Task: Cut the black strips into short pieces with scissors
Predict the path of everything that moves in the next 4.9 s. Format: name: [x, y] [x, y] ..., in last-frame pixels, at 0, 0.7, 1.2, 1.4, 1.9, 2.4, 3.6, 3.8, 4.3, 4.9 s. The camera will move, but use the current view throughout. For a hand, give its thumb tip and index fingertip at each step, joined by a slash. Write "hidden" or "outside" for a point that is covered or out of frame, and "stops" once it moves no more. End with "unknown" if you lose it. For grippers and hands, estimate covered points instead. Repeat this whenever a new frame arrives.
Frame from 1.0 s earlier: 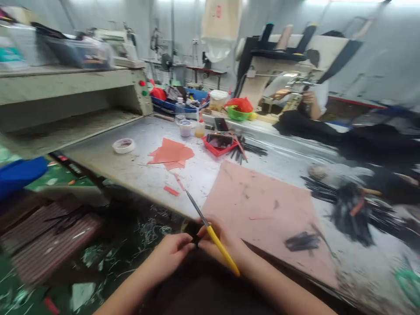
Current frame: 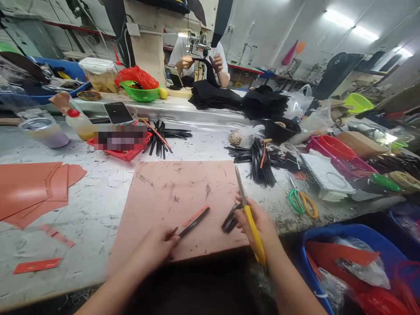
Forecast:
yellow-handled scissors: [249, 214] [223, 280] [215, 274] [215, 273] [213, 272] [220, 275] [219, 206] [231, 213] [249, 260] [216, 205]
long black strip: [193, 224] [195, 222] [196, 222] [195, 223] [195, 224] [182, 231] [153, 233] [155, 247] [189, 243] [195, 225]
left hand: [178, 237]/[172, 247] [182, 235]/[176, 245] [182, 236]/[176, 246] [182, 236]/[176, 247] [183, 236]/[177, 246] [188, 236]/[184, 248] [173, 229]/[171, 244] [158, 233]/[161, 250] [189, 247]/[187, 260] [178, 238]/[172, 251]
right hand: [235, 210]/[234, 198] [213, 287]/[211, 285] [201, 277]/[204, 279] [201, 273]/[203, 276] [199, 273]/[205, 277] [207, 276]/[210, 281] [216, 213]/[207, 195] [227, 221]/[219, 203] [234, 261]/[228, 238] [219, 208]/[212, 193]

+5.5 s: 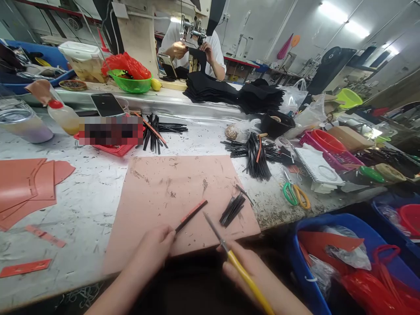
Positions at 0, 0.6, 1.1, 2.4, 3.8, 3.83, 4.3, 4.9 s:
yellow-handled scissors: [233, 257] [216, 267] [210, 263] [222, 216] [224, 261] [224, 261] [217, 260] [228, 264]
long black strip: [190, 217] [191, 217] [192, 218] [199, 234] [192, 217] [193, 217] [193, 217] [195, 229]
left hand: [175, 232]/[171, 243] [175, 233]/[173, 245] [174, 232]/[174, 244] [187, 243]/[183, 260] [177, 232]/[176, 244] [178, 232]/[176, 244] [180, 233]/[178, 244] [191, 231]/[190, 243]
right hand: [222, 262]/[217, 251] [206, 273]/[209, 277] [197, 267]/[204, 272] [216, 225]/[208, 209] [216, 270]/[218, 274] [215, 270]/[217, 275] [207, 267]/[207, 268] [216, 267]/[221, 275]

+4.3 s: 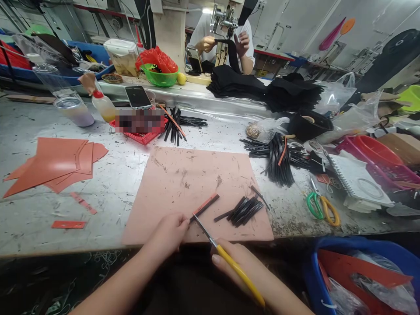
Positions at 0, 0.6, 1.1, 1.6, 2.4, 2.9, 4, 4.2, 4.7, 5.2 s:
yellow-handled scissors: [222, 253] [234, 259] [235, 227] [234, 191] [228, 256] [225, 255] [256, 251] [238, 233] [229, 199] [229, 199]
long black strip: [203, 208] [204, 220] [218, 234] [203, 210] [204, 208] [204, 209] [227, 241] [220, 239] [205, 220] [207, 221]
left hand: [190, 220]/[187, 230] [200, 220]/[198, 231] [212, 232]/[209, 245] [189, 222]/[185, 234] [191, 221]/[188, 230] [189, 221]/[187, 231] [222, 236]/[219, 248] [217, 239]/[216, 249] [190, 238]/[186, 239] [196, 227]/[195, 236]
right hand: [212, 257]/[212, 258] [221, 259]/[225, 268] [227, 228]/[221, 210] [231, 193]/[229, 181] [218, 261]/[216, 260] [214, 259]/[214, 259] [237, 259]/[235, 241] [230, 237]/[223, 220] [225, 209]/[213, 196] [228, 209]/[215, 194]

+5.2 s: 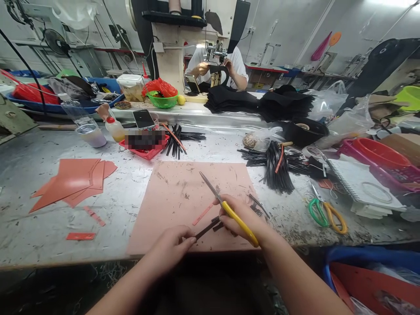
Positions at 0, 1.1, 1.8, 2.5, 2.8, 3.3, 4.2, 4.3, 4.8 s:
yellow-handled scissors: [226, 207] [237, 230] [233, 241] [233, 241] [236, 263] [228, 260] [221, 256] [221, 257] [224, 271]
long black strip: [206, 229] [201, 210] [202, 210] [200, 211] [201, 211] [201, 211] [201, 211] [201, 210] [190, 222]
left hand: [196, 236]/[195, 245] [190, 220]/[187, 222] [192, 220]/[190, 224] [187, 221]/[186, 223] [188, 220]/[186, 224] [187, 222]/[186, 225] [191, 221]/[185, 225] [192, 219]/[186, 225] [195, 222]/[188, 228]
right hand: [225, 218]/[213, 204] [229, 228]/[228, 213] [227, 239]/[226, 218] [225, 240]/[227, 219] [223, 268]/[219, 255] [215, 260]/[214, 268] [209, 256]/[217, 269] [209, 258]/[215, 269] [210, 271]/[209, 266]

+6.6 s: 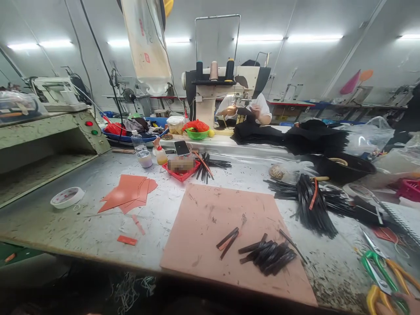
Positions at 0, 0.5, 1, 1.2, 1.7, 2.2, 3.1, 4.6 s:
yellow-handled scissors: [383, 290] [383, 290] [356, 265] stops
bunch of short black strip pieces: [271, 256] [271, 256] [271, 256] [271, 256] [271, 256] [272, 247] [260, 257] [196, 224]

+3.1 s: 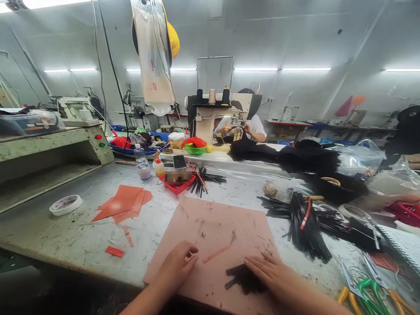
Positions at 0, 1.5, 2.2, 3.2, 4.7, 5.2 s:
bunch of short black strip pieces: [245, 277] [185, 238] [188, 230] [191, 243] [192, 247] [187, 247]
thin orange template strip: [216, 254] [216, 254] [208, 262] [186, 233] hidden hidden
left hand: [193, 256]/[198, 255] [194, 245]/[193, 224] [200, 230]/[193, 234] [203, 242]/[201, 243] [209, 248]/[207, 250] unknown
right hand: [278, 292]/[243, 263] [176, 228]/[178, 223] [228, 264]/[223, 266] [198, 236]/[195, 236] [192, 240]/[192, 248] [189, 241]/[190, 252]

